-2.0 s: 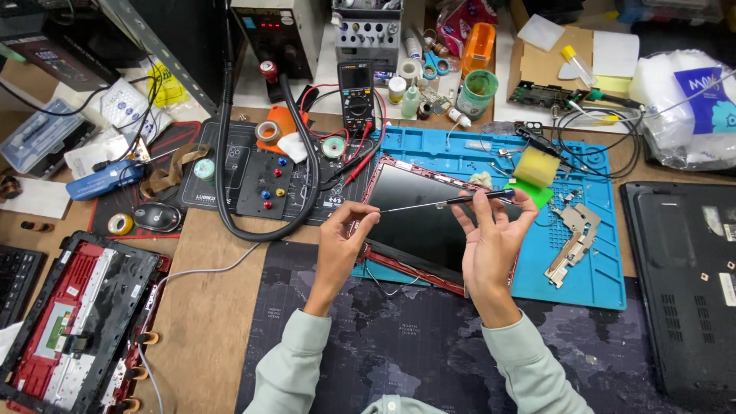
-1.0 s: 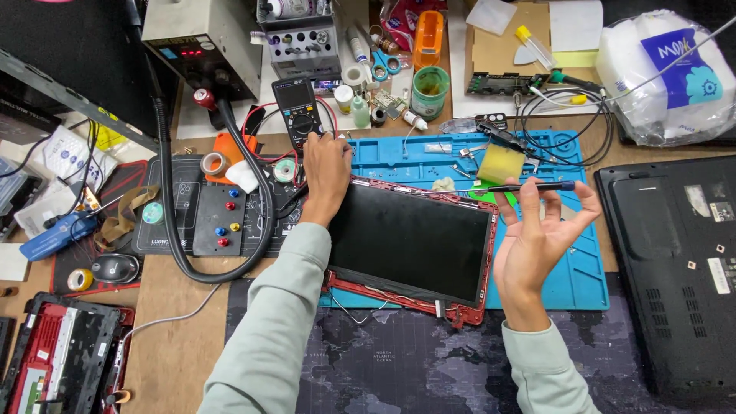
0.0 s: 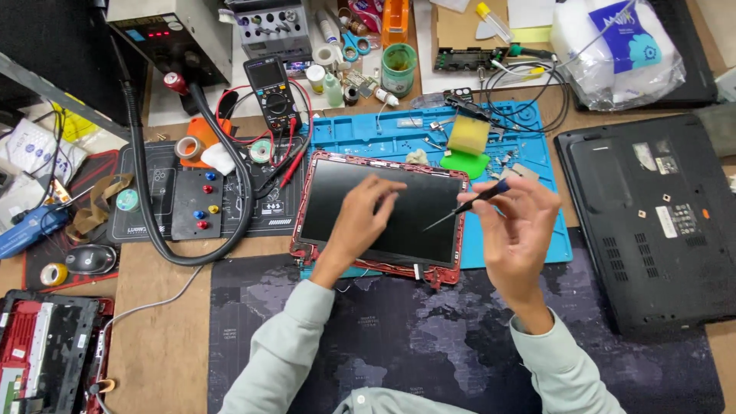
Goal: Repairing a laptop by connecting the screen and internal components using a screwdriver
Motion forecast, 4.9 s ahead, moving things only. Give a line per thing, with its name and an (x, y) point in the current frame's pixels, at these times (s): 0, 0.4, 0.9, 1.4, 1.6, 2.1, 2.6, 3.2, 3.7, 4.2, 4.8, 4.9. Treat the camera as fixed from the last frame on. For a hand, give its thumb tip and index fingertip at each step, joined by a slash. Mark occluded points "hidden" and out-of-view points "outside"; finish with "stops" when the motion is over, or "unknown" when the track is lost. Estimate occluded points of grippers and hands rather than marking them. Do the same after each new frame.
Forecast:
precision screwdriver with black and blue handle: (469, 205) (491, 247) (491, 249) (488, 253) (485, 246) (485, 247) (484, 248) (475, 238) (539, 219) (529, 215) stops
left hand: (394, 196)/(405, 186) (456, 266)/(461, 251) (454, 264)/(457, 254) (455, 263)/(456, 255) (455, 262)/(458, 254) (455, 264)/(457, 255) (456, 263)/(457, 255) (456, 263)/(459, 250) (450, 252)/(449, 237) (442, 236)/(442, 233) (320, 132)/(319, 131) (313, 130)/(314, 129)
right hand: (479, 203)/(511, 182) (501, 244)/(519, 231) (485, 249)/(513, 243) (472, 259)/(498, 250) (483, 250)/(497, 241) (487, 252)/(497, 246) (480, 255)/(495, 247) (479, 248)/(487, 231) (560, 210)/(613, 203) (558, 207)/(606, 199) (552, 206)/(596, 201) (551, 206)/(596, 201)

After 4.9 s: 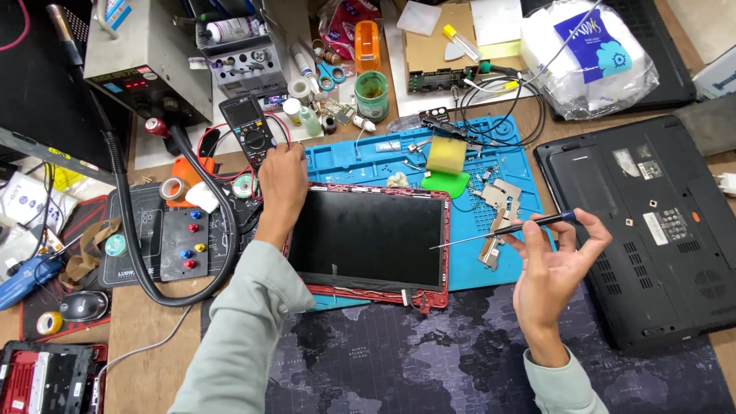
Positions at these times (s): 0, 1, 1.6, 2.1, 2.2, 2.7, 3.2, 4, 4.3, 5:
precision screwdriver with black and blue handle: (508, 229) (450, 199) (285, 160) (274, 161) (272, 160) (272, 159) (277, 156) (243, 163) (244, 159) (250, 162)
left hand: (296, 159)/(297, 158) (302, 205)/(297, 191) (303, 207)/(292, 192) stops
right hand: (531, 224)/(575, 217) (461, 185)/(504, 165) (292, 160)/(293, 132) (281, 161)/(279, 134) (280, 161)/(279, 135) (279, 161)/(276, 136) (282, 158)/(281, 133) (238, 166)/(236, 148) (238, 164)/(233, 145) (242, 164)/(239, 145)

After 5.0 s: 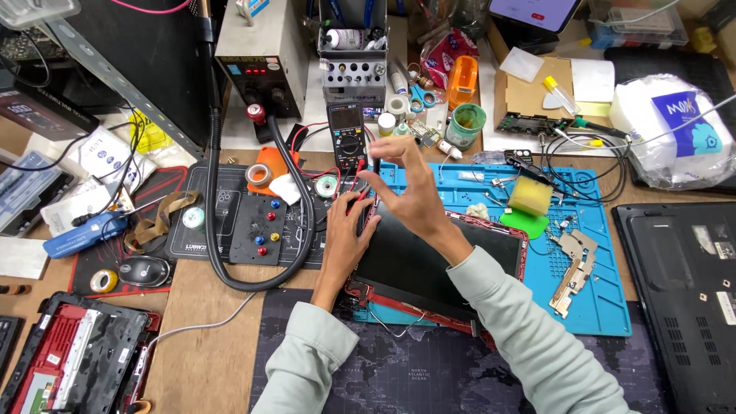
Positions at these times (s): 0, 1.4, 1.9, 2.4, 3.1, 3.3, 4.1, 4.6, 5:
precision screwdriver with black and blue handle: (376, 170) (446, 181) (448, 197) (447, 197) (506, 187) (517, 186) (536, 179) stops
left hand: (378, 218)/(372, 202) (372, 215)/(371, 201) (376, 216)/(375, 211) (375, 216)/(375, 213) (379, 184)/(378, 183) (383, 176)/(381, 174) (370, 169)/(377, 170) (369, 180)/(378, 184) (375, 177)/(375, 178)
right hand: (366, 171)/(372, 152) (452, 175)/(488, 160) (462, 190)/(495, 185) (460, 192)/(493, 185) (523, 183)/(566, 179) (537, 182)/(582, 180) (555, 175)/(602, 175) stops

